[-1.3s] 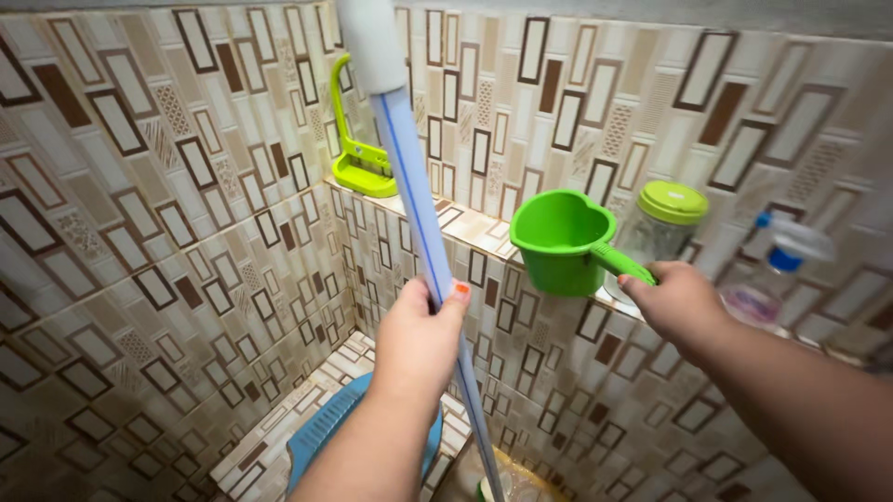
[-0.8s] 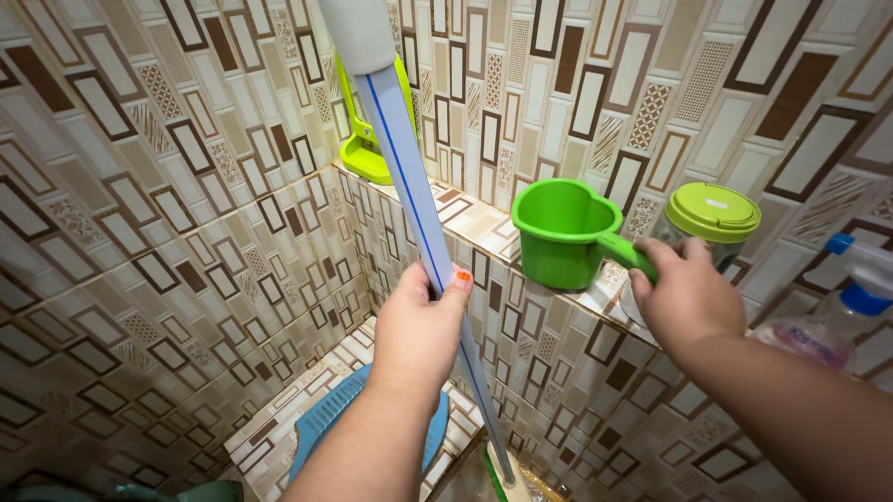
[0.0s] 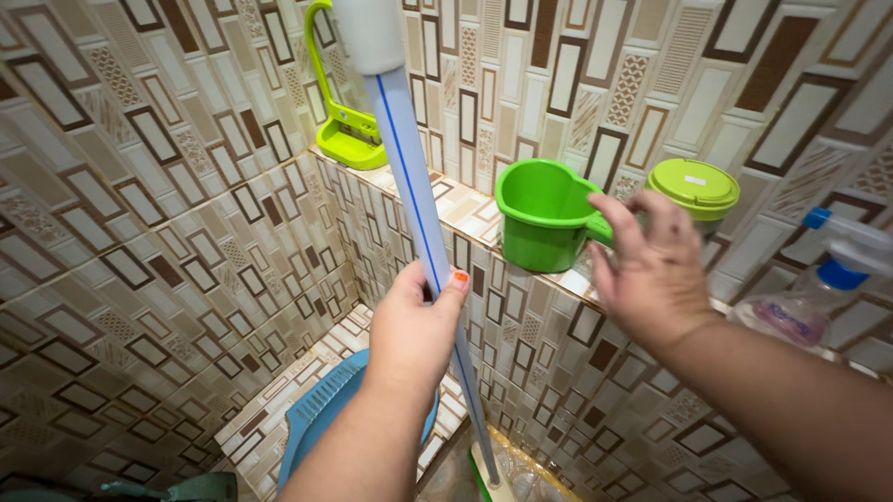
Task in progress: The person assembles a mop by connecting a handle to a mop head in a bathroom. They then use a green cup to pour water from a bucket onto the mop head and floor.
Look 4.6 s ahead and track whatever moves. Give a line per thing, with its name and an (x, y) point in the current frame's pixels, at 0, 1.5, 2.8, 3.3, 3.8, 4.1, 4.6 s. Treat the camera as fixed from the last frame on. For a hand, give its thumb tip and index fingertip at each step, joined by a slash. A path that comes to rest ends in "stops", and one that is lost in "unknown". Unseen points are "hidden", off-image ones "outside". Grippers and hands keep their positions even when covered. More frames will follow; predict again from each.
left hand: (463, 280)/(450, 280) outside outside outside unknown

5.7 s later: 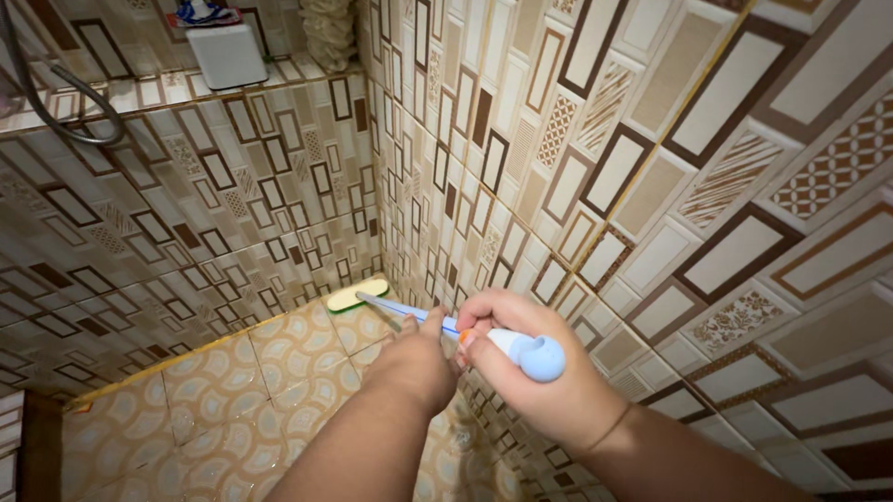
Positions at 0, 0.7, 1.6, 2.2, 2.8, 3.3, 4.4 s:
long-handled blue floor brush: (446, 325) (444, 322) outside outside outside outside (212, 478)
left hand: (463, 362)/(441, 312) (453, 341)/(438, 323) outside outside outside outside (248, 472)/(257, 452)
right hand: (460, 332)/(452, 327) (484, 313)/(470, 308) outside/(210, 471) outside unknown

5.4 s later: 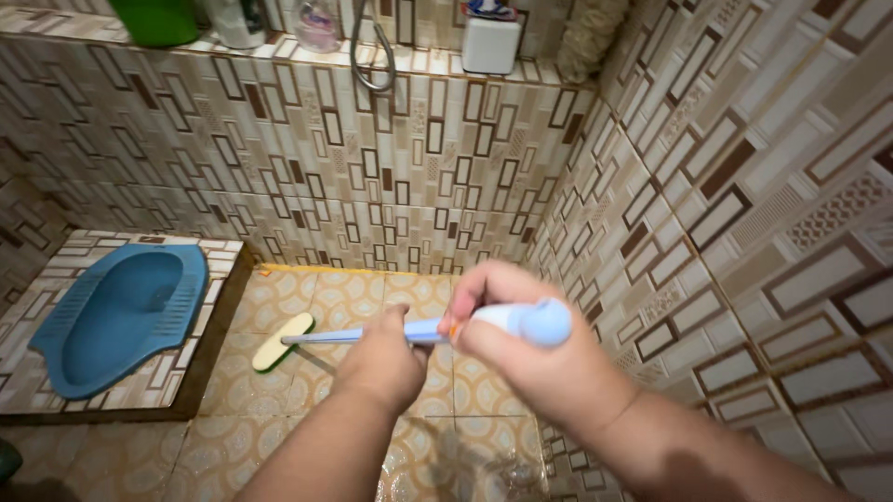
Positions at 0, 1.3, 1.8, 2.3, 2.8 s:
long-handled blue floor brush: (421, 330) (439, 360) (533, 459) outside (560, 480)
left hand: (431, 336)/(402, 300) (456, 375)/(457, 337) (538, 467)/(530, 440) outside/(602, 488) outside/(588, 454)
right hand: (457, 329)/(455, 317) (461, 382)/(459, 372) outside outside outside

